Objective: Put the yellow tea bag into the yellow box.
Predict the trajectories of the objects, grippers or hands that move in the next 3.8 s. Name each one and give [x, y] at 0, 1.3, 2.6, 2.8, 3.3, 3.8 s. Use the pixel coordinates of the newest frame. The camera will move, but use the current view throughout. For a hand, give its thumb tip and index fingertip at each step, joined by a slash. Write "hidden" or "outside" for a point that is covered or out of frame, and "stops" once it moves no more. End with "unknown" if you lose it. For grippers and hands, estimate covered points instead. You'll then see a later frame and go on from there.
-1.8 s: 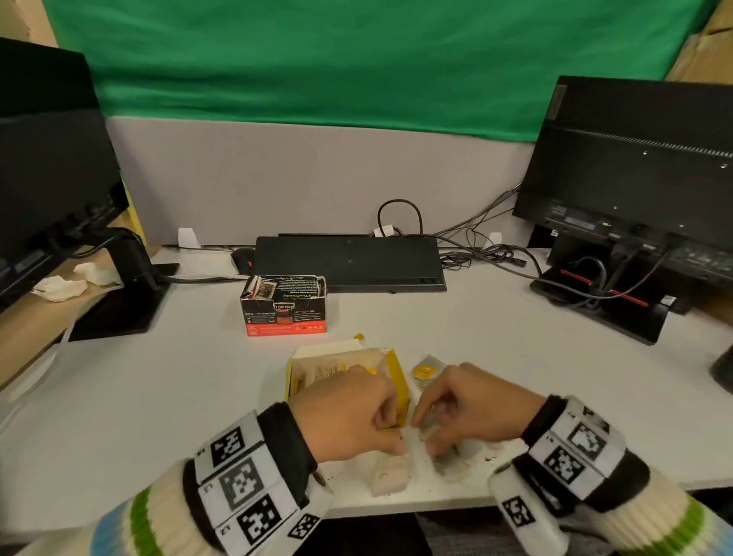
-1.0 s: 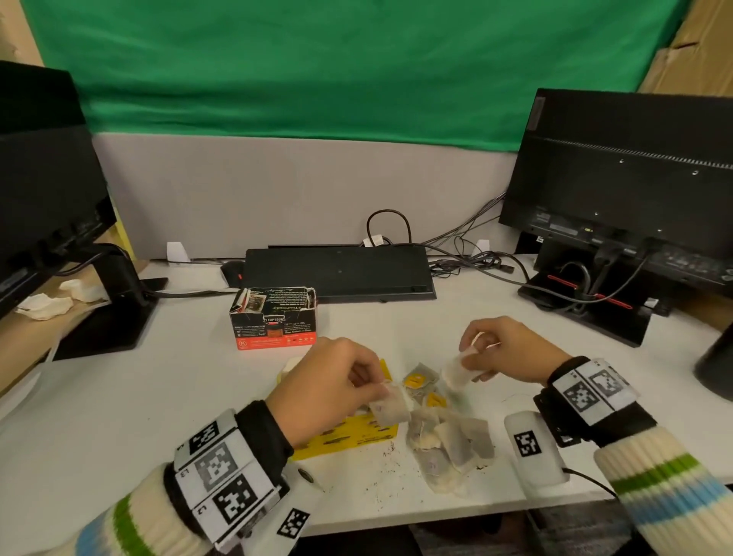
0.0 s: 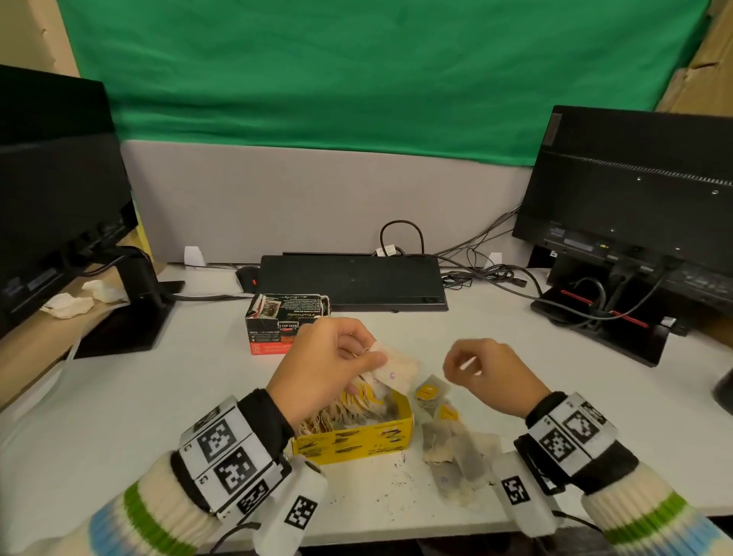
tea bag with yellow tag: [395, 373] [393, 380] [383, 343] [382, 342] [393, 365] [396, 376]
tea bag with yellow tag: [397, 369] [395, 378] [386, 342] [384, 341] [395, 366] [398, 376]
tea bag with yellow tag: [448, 414] [434, 393] [390, 381] [395, 372] [398, 370] [402, 379]
left hand: [385, 355]/[376, 352] [381, 363]/[388, 364] [374, 335]/[382, 339] [371, 334]/[377, 334] [380, 353]/[386, 352] [389, 353]/[391, 358]
right hand: [447, 369]/[447, 374] [435, 351]/[439, 348] [371, 408]/[392, 379] [395, 386]/[400, 381] [404, 356]/[401, 357] [399, 355]/[399, 348]

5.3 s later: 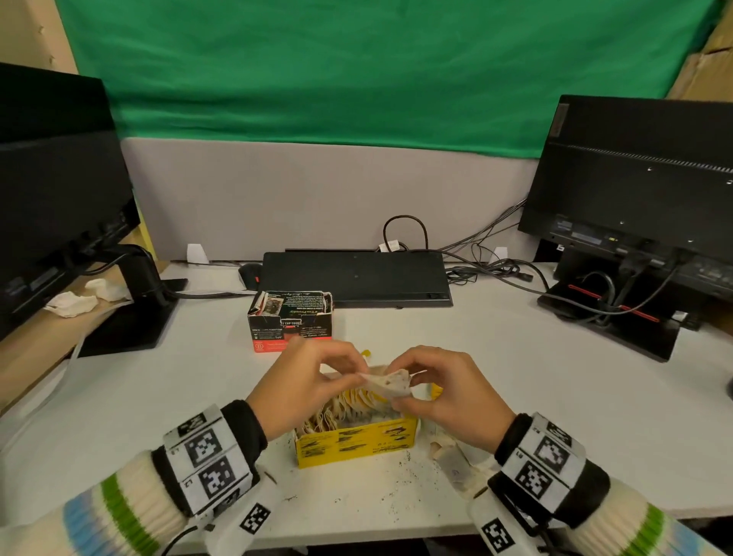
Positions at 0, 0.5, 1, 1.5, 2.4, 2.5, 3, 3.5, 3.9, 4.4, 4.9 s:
tea bag with yellow tag: [387, 384] [375, 409] hidden hidden hidden hidden hidden hidden hidden hidden hidden
tea bag with yellow tag: [389, 384] [377, 409] hidden hidden hidden hidden hidden hidden hidden hidden hidden
tea bag with yellow tag: [391, 386] [378, 410] hidden hidden hidden hidden hidden hidden hidden hidden hidden
tea bag with yellow tag: hidden hidden hidden hidden hidden hidden [466, 440] [466, 440] [476, 425] [482, 393] [444, 393]
left hand: [367, 379]/[371, 377] [347, 425]/[353, 434] [330, 433]/[343, 440] [339, 409]/[346, 427] [346, 417]/[354, 424] [347, 416]/[359, 414] [394, 381]/[404, 378] [424, 385]/[432, 386] [407, 389]/[418, 390] [423, 384]/[435, 367] [432, 386]/[442, 371]
right hand: [391, 401]/[387, 377] [410, 411]/[381, 412] [379, 434]/[371, 425] [381, 433]/[363, 432] [380, 439]/[359, 440] [380, 429]/[365, 423] [489, 418]/[481, 406] [458, 456]/[474, 428] [473, 434]/[492, 419] [476, 378]/[469, 377] [430, 379]/[424, 375]

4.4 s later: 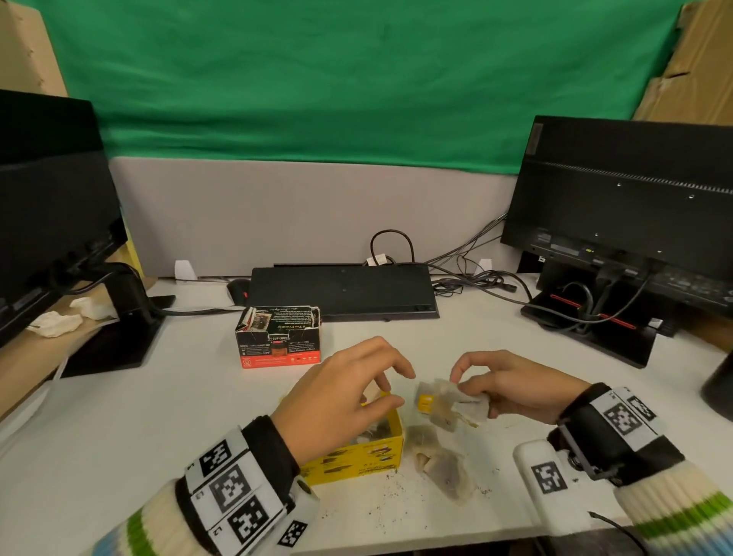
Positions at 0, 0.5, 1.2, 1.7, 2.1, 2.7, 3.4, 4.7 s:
tea bag with yellow tag: [464, 404] [426, 405] [428, 391] [411, 385] [400, 382] [390, 394] [383, 394] [396, 393]
tea bag with yellow tag: [444, 418] [444, 418] [444, 418] [444, 418] [444, 418] [444, 418] [436, 379] [398, 390]
left hand: [406, 396]/[418, 379] [415, 397]/[424, 383] [408, 388]/[414, 389] [401, 374]/[407, 374] [396, 373]/[393, 367] [392, 368]/[392, 371] [381, 371]/[379, 370] [393, 358]/[391, 370]
right hand: [460, 389]/[453, 388] [414, 390]/[409, 387] [427, 379]/[429, 374] [418, 358]/[413, 378] [411, 365]/[411, 368] [442, 381]/[451, 370] [446, 364]/[450, 380] [394, 380]/[415, 357]

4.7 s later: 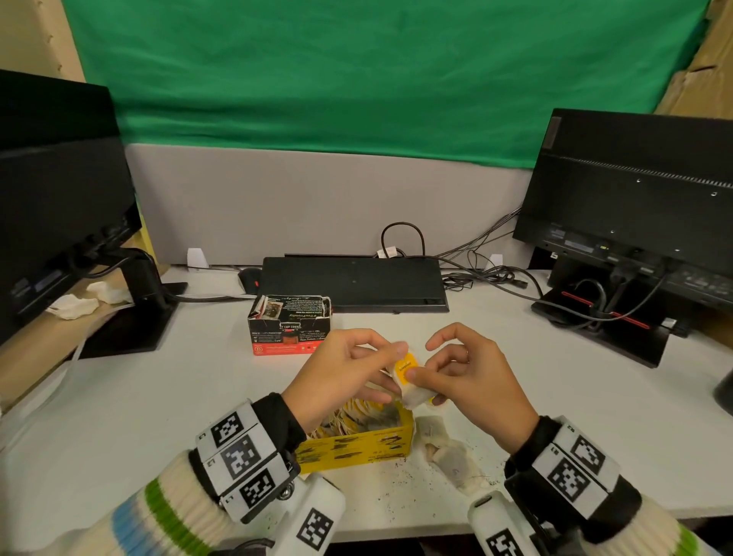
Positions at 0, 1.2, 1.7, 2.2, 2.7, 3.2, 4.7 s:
tea bag with yellow tag: [409, 382] [384, 390] [375, 408] [372, 410] [373, 406] [374, 405] hidden
tea bag with yellow tag: [411, 379] [383, 389] [374, 408] [371, 409] [372, 406] [378, 398] [378, 398]
left hand: [406, 348]/[404, 359] [382, 376]/[373, 375] [374, 420]/[365, 416] [366, 413]/[358, 393] [370, 419]/[355, 389] [364, 398]/[350, 385] [332, 394]/[315, 388]
right hand: [407, 369]/[427, 348] [398, 374]/[390, 378] [388, 412]/[381, 413] [372, 441]/[381, 438] [376, 443]/[372, 432] [379, 439]/[368, 430] [406, 383]/[405, 391]

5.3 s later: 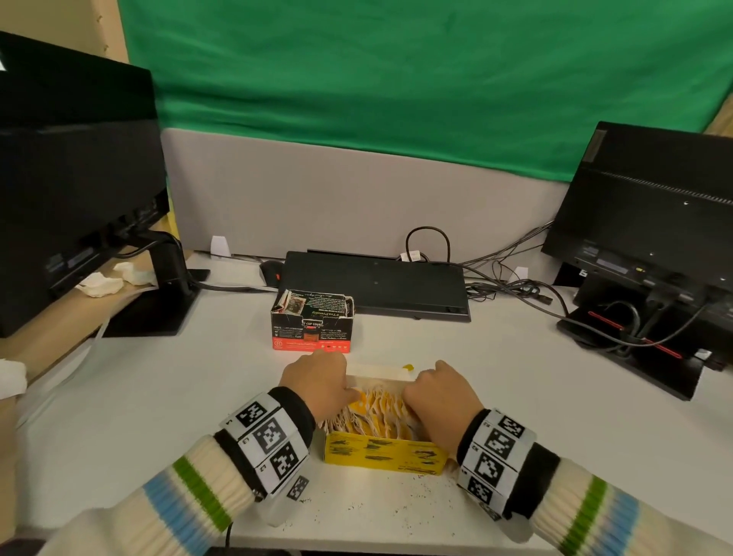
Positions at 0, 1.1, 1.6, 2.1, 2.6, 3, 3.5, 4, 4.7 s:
tea bag with yellow tag: hidden [467, 454] [468, 458] [483, 422] [456, 394] [444, 408] [436, 388] [462, 412] [434, 370]
tea bag with yellow tag: hidden [476, 476] [479, 467] [493, 432] [484, 403] [476, 407] [488, 375] [475, 384] [438, 371]
left hand: [362, 388]/[341, 383] [351, 381]/[334, 357] [325, 381]/[321, 359] [360, 347]/[355, 314] [434, 379]/[437, 359] [454, 402]/[449, 381] [437, 370]/[440, 372] [463, 389]/[473, 391] [422, 363]/[409, 355]
right hand: [425, 401]/[417, 411] [471, 434]/[463, 421] [468, 479]/[449, 449] [476, 413]/[471, 411] [470, 386]/[468, 386] [456, 390]/[439, 385] [485, 358]/[465, 362] [466, 372]/[450, 371] [456, 371]/[435, 363]

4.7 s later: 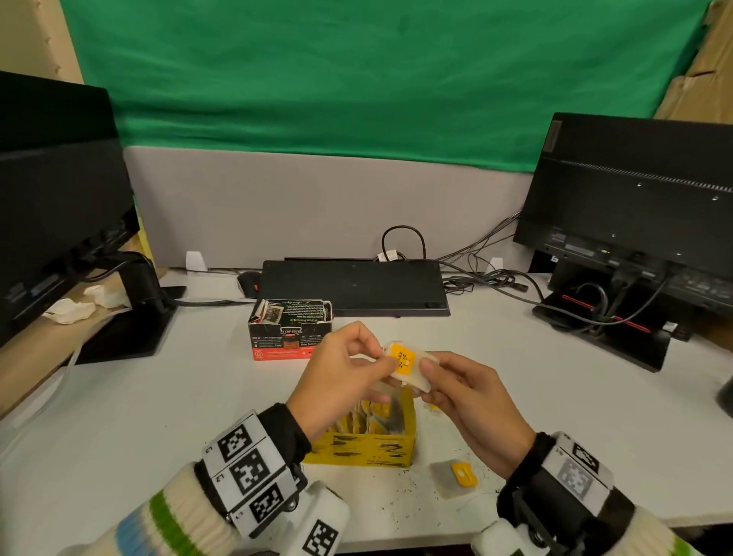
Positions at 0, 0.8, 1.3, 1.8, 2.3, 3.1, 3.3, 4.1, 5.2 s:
tea bag with yellow tag: [407, 366] [384, 409] [387, 411] [387, 413] [385, 413] [383, 412] [383, 412] hidden hidden
tea bag with yellow tag: [410, 366] [386, 409] [389, 411] [389, 413] [388, 413] [386, 412] [386, 412] hidden hidden
tea bag with yellow tag: [457, 476] [457, 476] [457, 476] [457, 476] [457, 476] [457, 476] [456, 477] [406, 379] [381, 370]
tea bag with yellow tag: [438, 395] [438, 395] [438, 395] [438, 395] [438, 395] [438, 395] [438, 395] [438, 395] [443, 377]
left hand: [396, 360]/[382, 354] [385, 411]/[378, 412] [390, 417]/[382, 418] [393, 424]/[386, 403] [385, 427]/[379, 396] [382, 386]/[373, 370] [378, 383]/[371, 370] [415, 373]/[416, 366] [377, 359]/[383, 357]
right hand: [427, 365]/[409, 359] [396, 423]/[391, 425] [400, 460]/[399, 453] [394, 453]/[392, 448] [393, 456]/[397, 456] [444, 408]/[439, 403] [460, 489]/[460, 463] [413, 366]/[408, 330] [437, 374]/[443, 372]

